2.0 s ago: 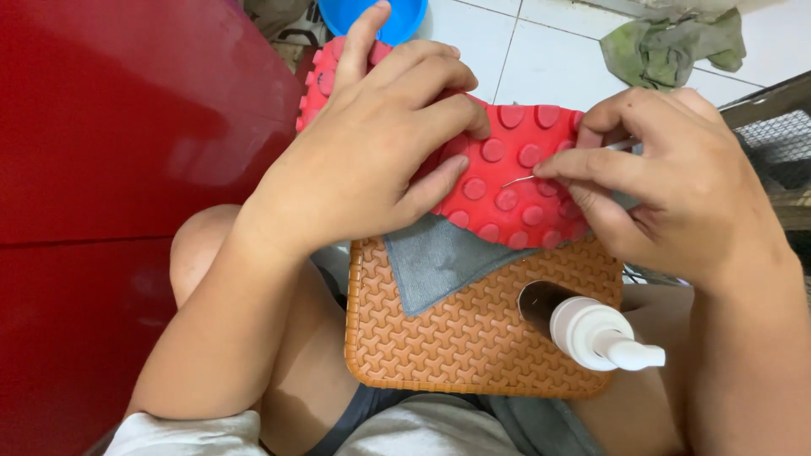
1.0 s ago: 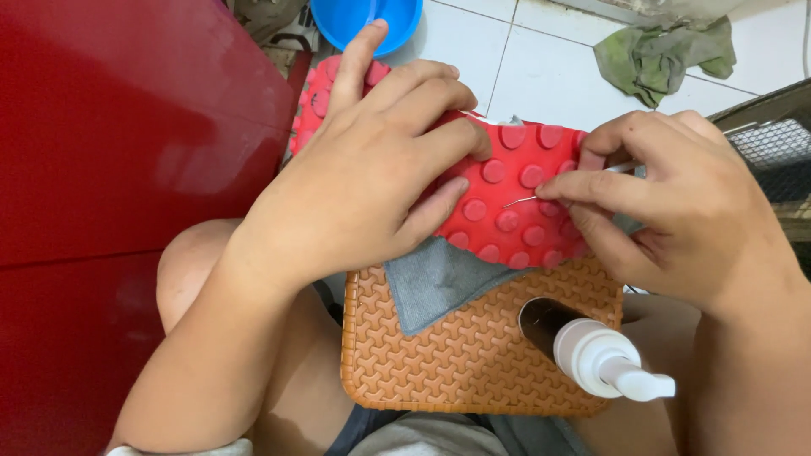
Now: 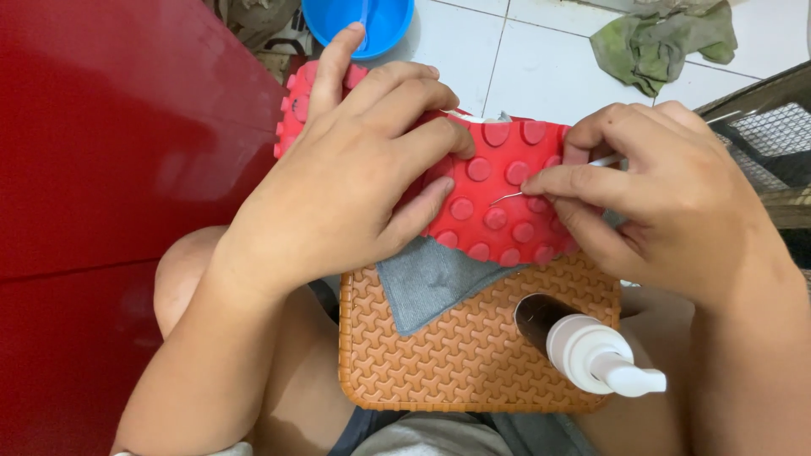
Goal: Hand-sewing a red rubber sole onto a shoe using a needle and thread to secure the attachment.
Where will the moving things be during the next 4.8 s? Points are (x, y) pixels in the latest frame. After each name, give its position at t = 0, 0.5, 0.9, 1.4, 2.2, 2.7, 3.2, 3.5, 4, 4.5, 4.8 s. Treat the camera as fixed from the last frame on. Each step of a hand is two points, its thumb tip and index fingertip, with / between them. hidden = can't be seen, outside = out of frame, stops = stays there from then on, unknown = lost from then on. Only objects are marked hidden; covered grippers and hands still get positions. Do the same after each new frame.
right hand: (562, 185)/(534, 189) (564, 183)/(537, 189) (563, 192)/(538, 189) (561, 187)/(540, 185) (560, 187)/(538, 185) (569, 182)/(546, 177) (571, 183)/(549, 180) (571, 185)/(547, 181) stops

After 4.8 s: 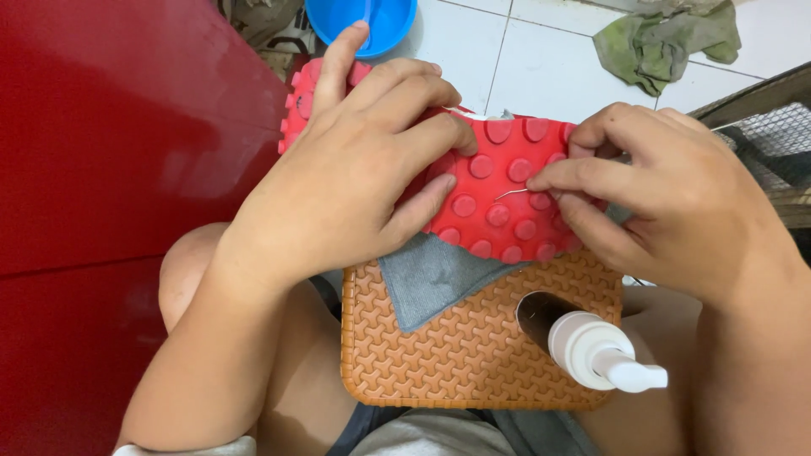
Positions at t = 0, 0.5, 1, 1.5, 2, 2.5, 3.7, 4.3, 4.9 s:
metal hook pick with white handle: (617, 158) (618, 158) (619, 158) (630, 157) (631, 158) (633, 157) (645, 161) (613, 173) (606, 186)
right hand: (565, 183)/(543, 181) (564, 184)/(542, 181) (567, 183)/(543, 177) (574, 186)/(549, 178) (572, 188)/(551, 180) (572, 184)/(553, 179) (584, 195)/(565, 201) (558, 196)/(542, 199) (550, 201)/(550, 213)

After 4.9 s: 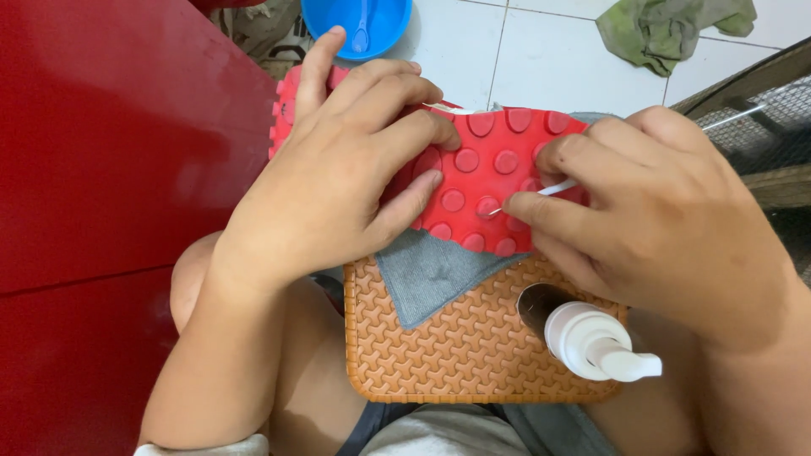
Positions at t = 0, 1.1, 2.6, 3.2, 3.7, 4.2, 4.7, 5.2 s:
shoe with red studded sole: (438, 162) (435, 166) (418, 163) (421, 160) stops
metal hook pick with white handle: (590, 176) (598, 183) (605, 183) (607, 183) (610, 182) (610, 178) (611, 176) (632, 164)
right hand: (535, 195)/(535, 207) (533, 209)/(531, 223) (536, 195)/(522, 211) (531, 200)/(523, 215) (549, 195)/(532, 214) (549, 199)/(536, 217) (544, 201)/(535, 213) (550, 195)/(539, 184)

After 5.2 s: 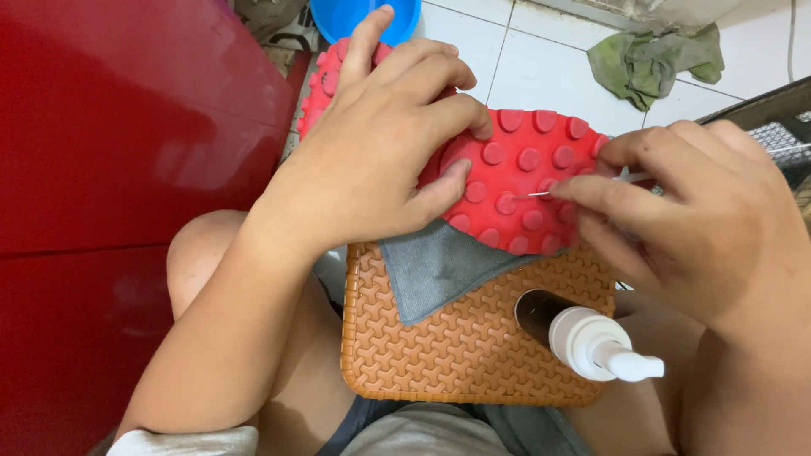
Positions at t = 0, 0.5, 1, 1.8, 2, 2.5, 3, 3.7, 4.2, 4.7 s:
metal hook pick with white handle: (651, 175) (634, 170) (640, 172) (629, 169) (619, 174) (631, 166) (626, 167) (637, 163) stops
right hand: (569, 198)/(561, 186) (556, 197)/(548, 183) (576, 198)/(563, 184) (574, 190)/(553, 178) (564, 192)/(541, 185) (575, 190)/(559, 178) (570, 189)/(554, 177) (586, 180)/(563, 177) (578, 187)/(556, 178) (580, 187)/(561, 179)

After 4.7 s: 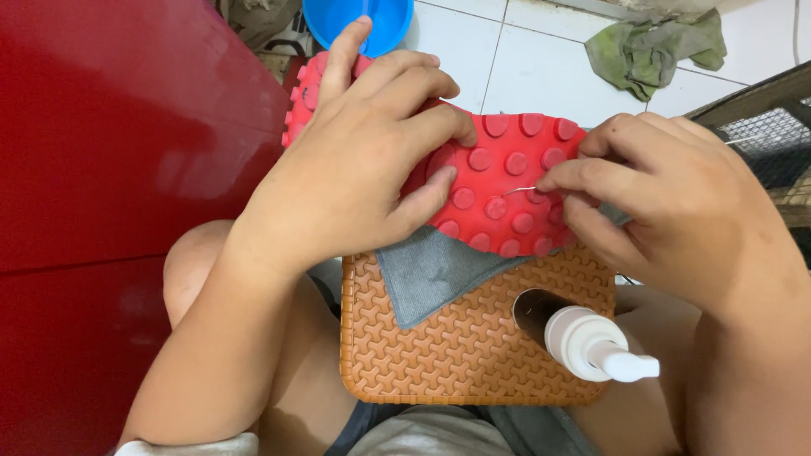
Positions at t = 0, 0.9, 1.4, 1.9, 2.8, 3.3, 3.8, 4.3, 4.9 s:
shoe with red studded sole: (447, 156) (464, 174) (465, 180) (467, 179) (451, 169) (452, 173) (453, 173) (463, 171) (463, 170)
metal hook pick with white handle: (626, 165) (627, 160) (650, 154) (673, 142) (650, 160) (654, 161) (647, 163) (666, 162) (629, 175)
left hand: (449, 163)/(462, 146) (519, 202)/(506, 166) (502, 156)/(486, 158) (487, 143)/(515, 140) (496, 164)/(499, 156) (507, 190)/(492, 167) (511, 195)/(497, 168) (509, 191)/(500, 167) (496, 173)/(500, 168)
right hand: (571, 187)/(552, 180) (555, 167)/(533, 163) (585, 141)/(561, 134) (599, 131)/(576, 128) (579, 199)/(566, 201) (570, 197)/(560, 200) (572, 203)/(555, 206) (591, 191)/(562, 183) (554, 198)/(533, 193)

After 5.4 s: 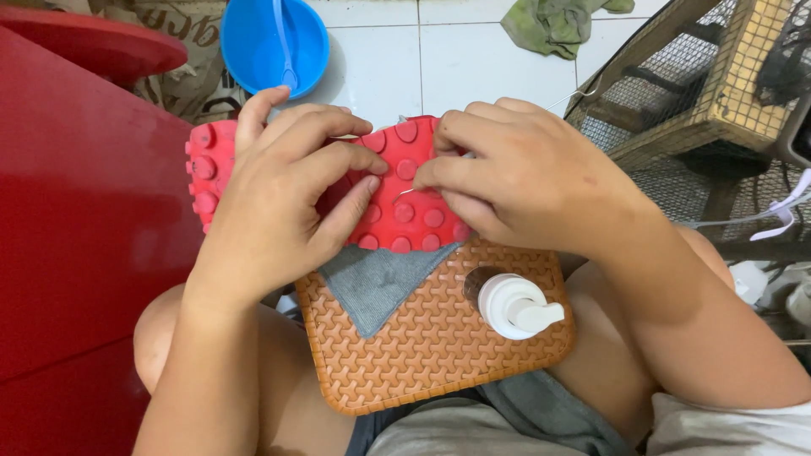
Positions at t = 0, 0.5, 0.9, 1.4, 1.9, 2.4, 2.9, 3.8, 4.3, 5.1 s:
shoe with red studded sole: (345, 185) (342, 187) (335, 185) (337, 186) (338, 181) (342, 190) (349, 195) (342, 192) (336, 190) (326, 195)
metal hook pick with white handle: (494, 144) (492, 138) (490, 139) (491, 140) (489, 154) (529, 113) (558, 143) (554, 132) (539, 115) (472, 159)
left hand: (376, 177)/(381, 174) (379, 173)/(378, 170) (367, 172)/(387, 180) (374, 179)/(388, 177) (401, 185)/(388, 182) (440, 169)/(437, 170) (473, 189)/(471, 186) (465, 176)/(459, 173) (410, 148)/(416, 115) (322, 168)/(330, 160)
right hand: (442, 180)/(424, 178) (441, 179)/(423, 177) (441, 176)/(427, 178) (439, 178)/(425, 177) (440, 175)/(427, 168) outside outside outside (478, 157)/(467, 146) (441, 183)/(412, 184)

